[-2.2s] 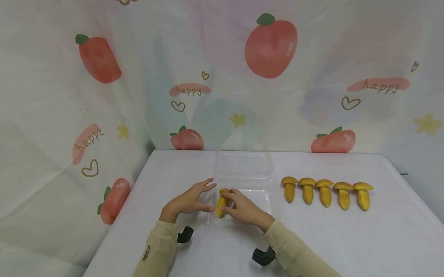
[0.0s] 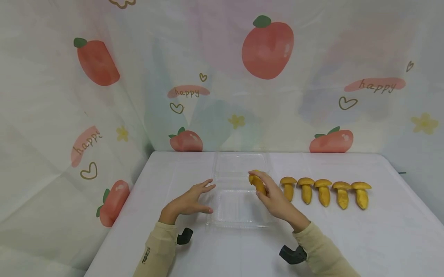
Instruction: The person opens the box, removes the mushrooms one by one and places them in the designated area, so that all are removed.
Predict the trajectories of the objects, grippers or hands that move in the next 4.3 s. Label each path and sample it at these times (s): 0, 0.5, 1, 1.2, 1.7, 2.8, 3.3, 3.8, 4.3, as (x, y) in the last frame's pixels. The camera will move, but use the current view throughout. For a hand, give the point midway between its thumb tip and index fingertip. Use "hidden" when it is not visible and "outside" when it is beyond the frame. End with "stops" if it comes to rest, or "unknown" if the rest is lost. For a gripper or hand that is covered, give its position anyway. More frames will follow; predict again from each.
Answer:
yellow mushroom: (257, 182) (274, 178) (287, 178) (293, 179) (309, 178) (356, 177) (367, 181) (382, 185) (383, 192)
right hand: (261, 181) (279, 176) (293, 176) (299, 177) (316, 175) (363, 171) (376, 174) (392, 179) (395, 186)

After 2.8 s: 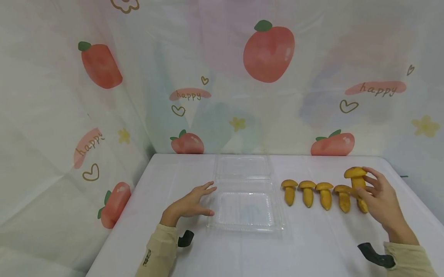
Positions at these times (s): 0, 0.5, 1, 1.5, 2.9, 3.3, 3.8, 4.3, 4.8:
yellow mushroom: (357, 180) (369, 184) (384, 188) (385, 195) (386, 201) stops
right hand: (364, 174) (378, 177) (394, 182) (397, 190) (403, 197) (403, 191) (381, 180) (359, 175) unknown

